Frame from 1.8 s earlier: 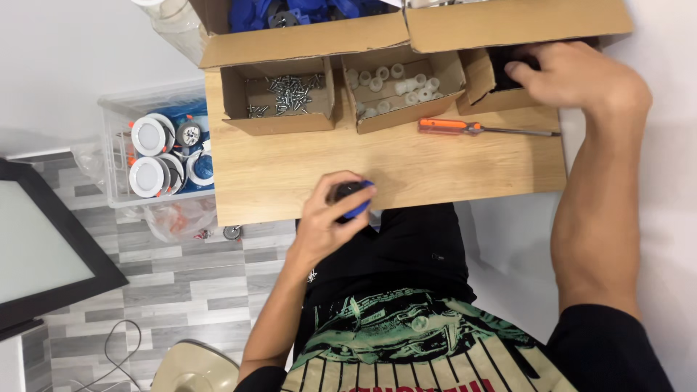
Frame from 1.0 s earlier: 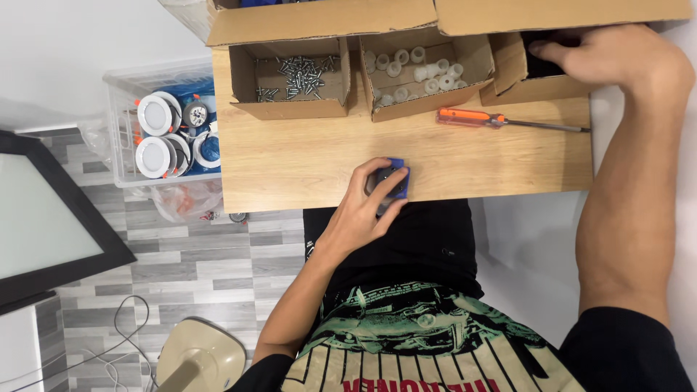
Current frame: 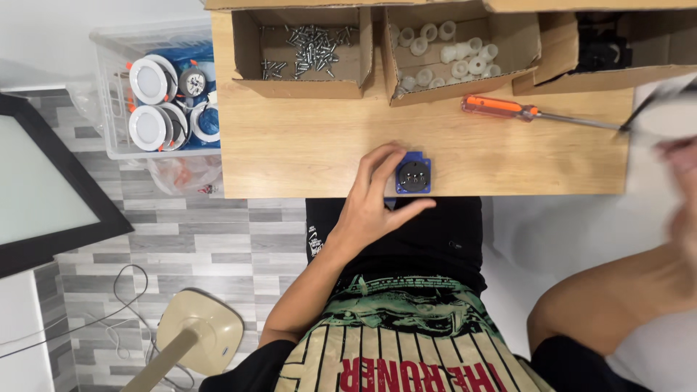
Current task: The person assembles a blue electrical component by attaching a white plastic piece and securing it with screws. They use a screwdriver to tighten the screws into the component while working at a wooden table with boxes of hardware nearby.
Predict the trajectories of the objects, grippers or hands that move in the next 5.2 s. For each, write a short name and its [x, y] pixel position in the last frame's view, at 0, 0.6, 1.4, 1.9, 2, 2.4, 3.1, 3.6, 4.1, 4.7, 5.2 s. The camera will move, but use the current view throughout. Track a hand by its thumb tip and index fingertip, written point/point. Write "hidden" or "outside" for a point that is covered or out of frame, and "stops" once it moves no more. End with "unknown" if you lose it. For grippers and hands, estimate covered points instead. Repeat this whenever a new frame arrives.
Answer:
black rubber gasket: hidden [426, 183] [421, 169] [418, 165] [419, 165] [419, 164] [421, 164] [421, 168] [423, 172] [421, 176] [419, 180]
left hand: [431, 203]/[403, 153] [410, 197]/[415, 206] [405, 178]/[413, 180] [402, 174]/[410, 174] [401, 175]/[409, 175] [402, 175]/[409, 175] [405, 182]/[412, 180] [409, 187]/[412, 184] [407, 189]/[413, 189] [417, 198]/[403, 179] [417, 203]/[398, 176]

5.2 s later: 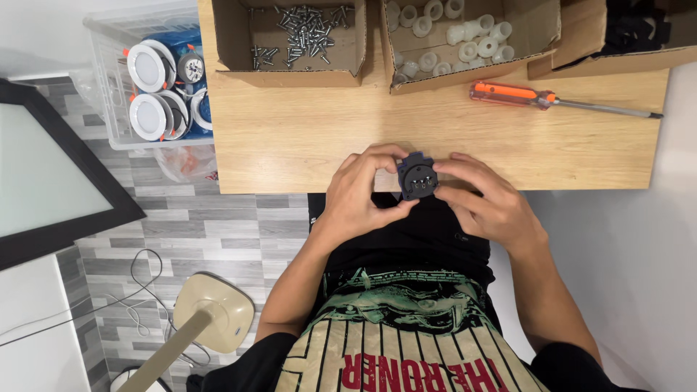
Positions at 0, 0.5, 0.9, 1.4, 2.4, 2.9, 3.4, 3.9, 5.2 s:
blue and black socket with lid: [418, 177] [417, 179] [417, 180] [420, 180] [379, 153] [374, 146] [372, 148] [338, 177] [409, 177]
black rubber gasket: [417, 175] [416, 178] [416, 179] [420, 178] [379, 151] [374, 144] [370, 146] [337, 175] hidden
white plastic housing box: hidden hidden hidden hidden outside outside outside [417, 175] [411, 180]
left hand: [415, 200]/[394, 173] [412, 202]/[394, 172] [413, 202]/[394, 176] [415, 206]/[404, 167] [396, 171]/[383, 115] [378, 165]/[369, 109] [385, 172]/[349, 114] [354, 202]/[318, 146] [416, 199]/[411, 174]
right hand: [438, 191]/[435, 193] [436, 165]/[425, 161] [432, 167]/[424, 162] [440, 171]/[438, 163] [450, 89]/[455, 72] outside outside [408, 197]/[426, 139] [406, 197]/[413, 141]

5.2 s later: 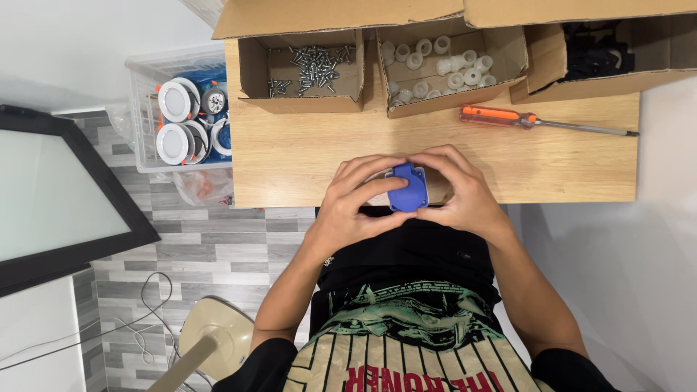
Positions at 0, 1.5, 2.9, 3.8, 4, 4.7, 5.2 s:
blue and black socket with lid: [407, 188] [408, 186] [392, 178] [390, 174] [391, 174] [389, 188] [383, 206]
white plastic housing box: [408, 191] [408, 186] [390, 185] [385, 185] [387, 184] [388, 192] [391, 199]
small white plastic threaded cap: hidden hidden hidden [470, 112] [485, 145] [440, 185] [420, 197]
left hand: [413, 207]/[407, 184] [419, 210]/[412, 180] [372, 185]/[365, 149] [414, 207]/[384, 154] [409, 194]/[385, 150] [399, 209]/[376, 172] [393, 225]/[374, 190]
right hand: [407, 210]/[410, 158] [403, 209]/[411, 155] [402, 59]/[432, 85] [443, 113]/[451, 107] [471, 150]/[477, 136] [436, 192]/[438, 172] [424, 203]/[421, 187]

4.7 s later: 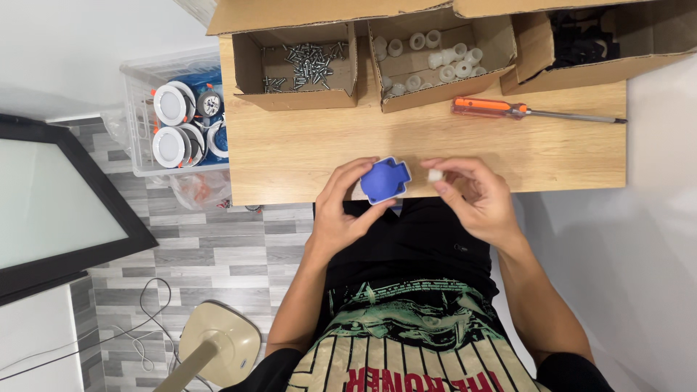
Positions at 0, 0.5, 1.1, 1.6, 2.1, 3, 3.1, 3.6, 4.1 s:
blue and black socket with lid: [384, 180] [379, 198] [383, 205] [383, 208] [387, 211] [392, 208] [395, 210] [409, 199] [408, 172]
white plastic housing box: [383, 183] [387, 190] [391, 192] [392, 193] [396, 194] [399, 190] [401, 189] [407, 175] [403, 178]
small white plastic threaded cap: [435, 175] [415, 189] [416, 195] [417, 197] [421, 197] [426, 191] [427, 190] hidden hidden
left hand: [395, 200]/[372, 164] [389, 216]/[370, 181] [389, 219]/[374, 188] [389, 219]/[375, 192] [393, 222]/[380, 197] [399, 217]/[383, 195] [401, 216]/[387, 197] [396, 203]/[409, 203] [413, 193]/[394, 156]
right hand: [431, 183]/[432, 162] [419, 195]/[416, 179] [417, 197]/[412, 186] [418, 200]/[415, 188] [421, 203]/[420, 194] [429, 192]/[425, 182] [432, 193]/[426, 182] [439, 159]/[427, 186] [468, 124]/[477, 105]

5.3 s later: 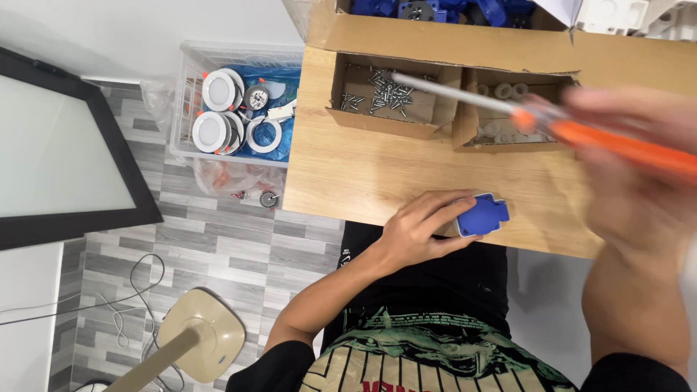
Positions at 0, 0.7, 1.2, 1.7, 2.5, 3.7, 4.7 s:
orange-handled screwdriver: [544, 121] [426, 95] [548, 130] [576, 246] [568, 265] [669, 221] [627, 181]
small silver screw: hidden hidden [400, 83] [423, 204] [412, 233] [502, 230] [561, 235]
left hand: [479, 236]/[471, 203] [482, 230]/[472, 197] [484, 243]/[475, 198] [437, 226]/[421, 196] [402, 228]/[400, 219] [477, 273]/[476, 208] [491, 240]/[492, 204]
right hand: [599, 144]/[602, 110] [429, 108]/[440, 101] [604, 155]/[656, 152] [651, 285]/outside [653, 302]/[684, 285] outside [657, 187]/outside

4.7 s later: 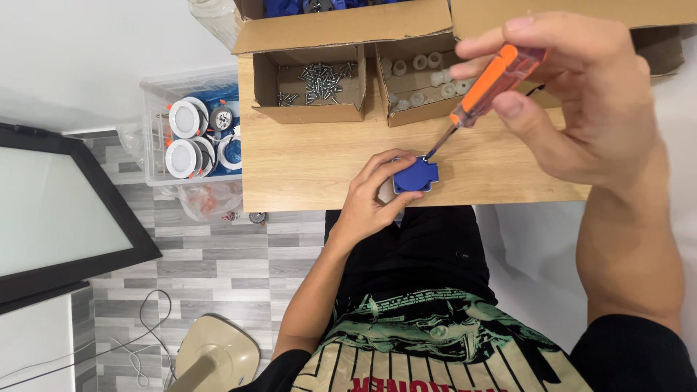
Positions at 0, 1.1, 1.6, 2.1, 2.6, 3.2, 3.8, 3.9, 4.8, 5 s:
orange-handled screwdriver: [474, 101] [473, 116] [463, 116] [461, 124] [463, 124] [460, 124] [463, 147] [456, 139] stops
small silver screw: [425, 160] [428, 163] [422, 168] [423, 168] [426, 173] [432, 184] [437, 193] [434, 188] [421, 159] hidden
right hand: [490, 99]/[520, 33] [453, 131]/[481, 52] [429, 140]/[464, 49] [437, 145]/[456, 65] [432, 146]/[453, 59] [417, 131]/[454, 51] [472, 149]/[444, 106] [451, 148]/[447, 92] [456, 159]/[449, 91] [417, 159]/[449, 82]

